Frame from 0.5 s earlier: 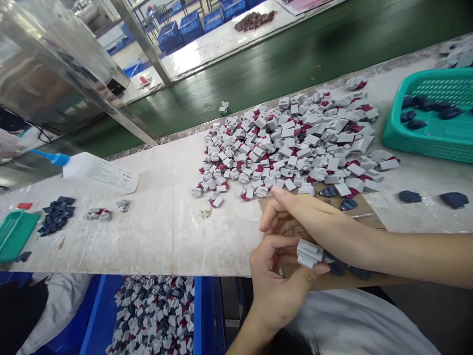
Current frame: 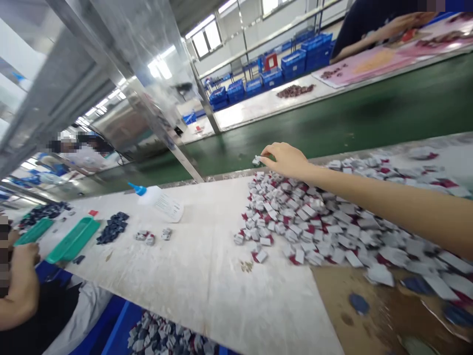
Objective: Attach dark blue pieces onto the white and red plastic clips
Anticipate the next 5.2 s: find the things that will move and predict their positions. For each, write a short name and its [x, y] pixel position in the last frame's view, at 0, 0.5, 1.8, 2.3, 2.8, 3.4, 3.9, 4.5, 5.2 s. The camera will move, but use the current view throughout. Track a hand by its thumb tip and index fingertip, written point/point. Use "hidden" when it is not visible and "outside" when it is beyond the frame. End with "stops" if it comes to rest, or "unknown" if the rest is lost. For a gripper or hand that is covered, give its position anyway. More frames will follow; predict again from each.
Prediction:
white and red plastic clip: [257, 160] [245, 166] hidden hidden hidden hidden hidden hidden hidden
white and red plastic clip: hidden hidden [332, 301] [351, 323] [374, 347] outside outside outside outside
right hand: [259, 162]/[260, 161] [251, 173]/[243, 168] outside outside unknown

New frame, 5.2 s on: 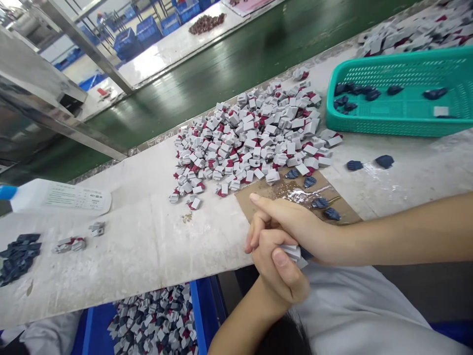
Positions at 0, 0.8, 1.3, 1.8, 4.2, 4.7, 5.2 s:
white and red plastic clip: [293, 254] [281, 253] hidden hidden hidden hidden hidden
white and red plastic clip: hidden hidden hidden hidden [185, 243] [225, 228] [252, 231]
left hand: [281, 251]/[293, 248] [265, 251]/[281, 248] unknown
right hand: [244, 196]/[260, 248] [233, 188]/[240, 245] [272, 133]/[260, 150] [356, 119]/[349, 108] unknown

